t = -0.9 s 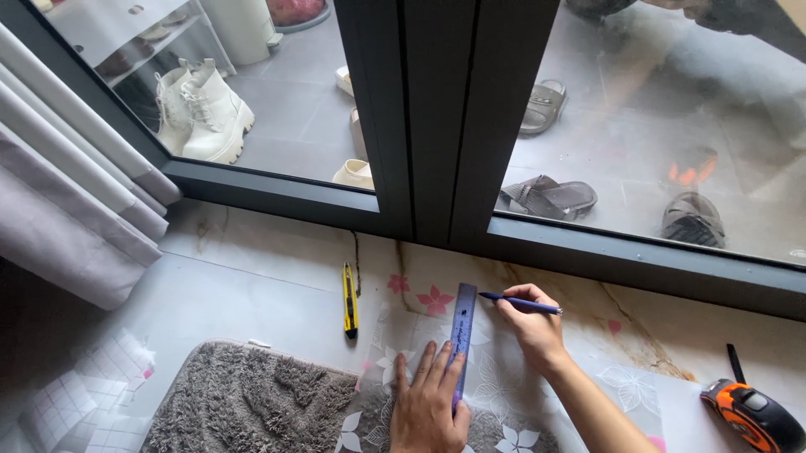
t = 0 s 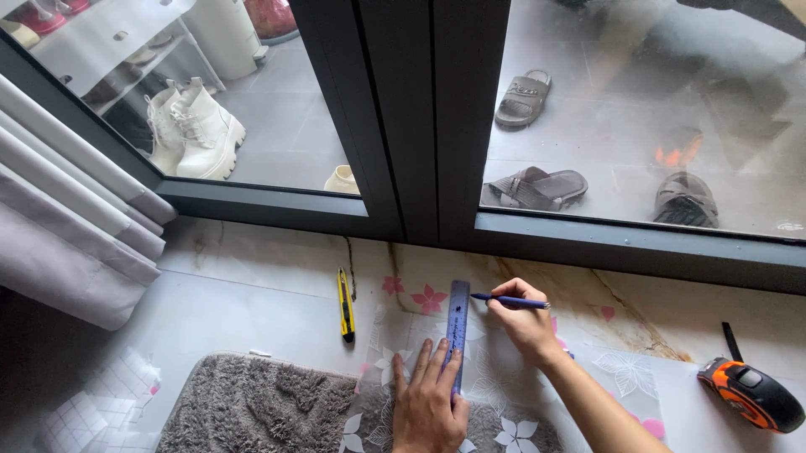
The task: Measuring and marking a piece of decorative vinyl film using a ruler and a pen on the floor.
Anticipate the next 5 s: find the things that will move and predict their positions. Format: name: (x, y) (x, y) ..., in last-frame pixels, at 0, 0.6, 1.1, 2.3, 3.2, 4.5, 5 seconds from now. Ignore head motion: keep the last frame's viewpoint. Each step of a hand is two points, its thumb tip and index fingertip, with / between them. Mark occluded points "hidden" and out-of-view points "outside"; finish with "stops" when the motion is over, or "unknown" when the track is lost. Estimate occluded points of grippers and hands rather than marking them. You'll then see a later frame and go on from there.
blue pen: (510, 301) (506, 313) (504, 316) (500, 307) (507, 315) (506, 305) (504, 297)
right hand: (490, 305)/(491, 298) (490, 328)/(489, 323) (490, 330)/(490, 325) (482, 315)/(489, 321) (488, 328)/(490, 323) (491, 318)/(491, 310) (485, 307)/(489, 303)

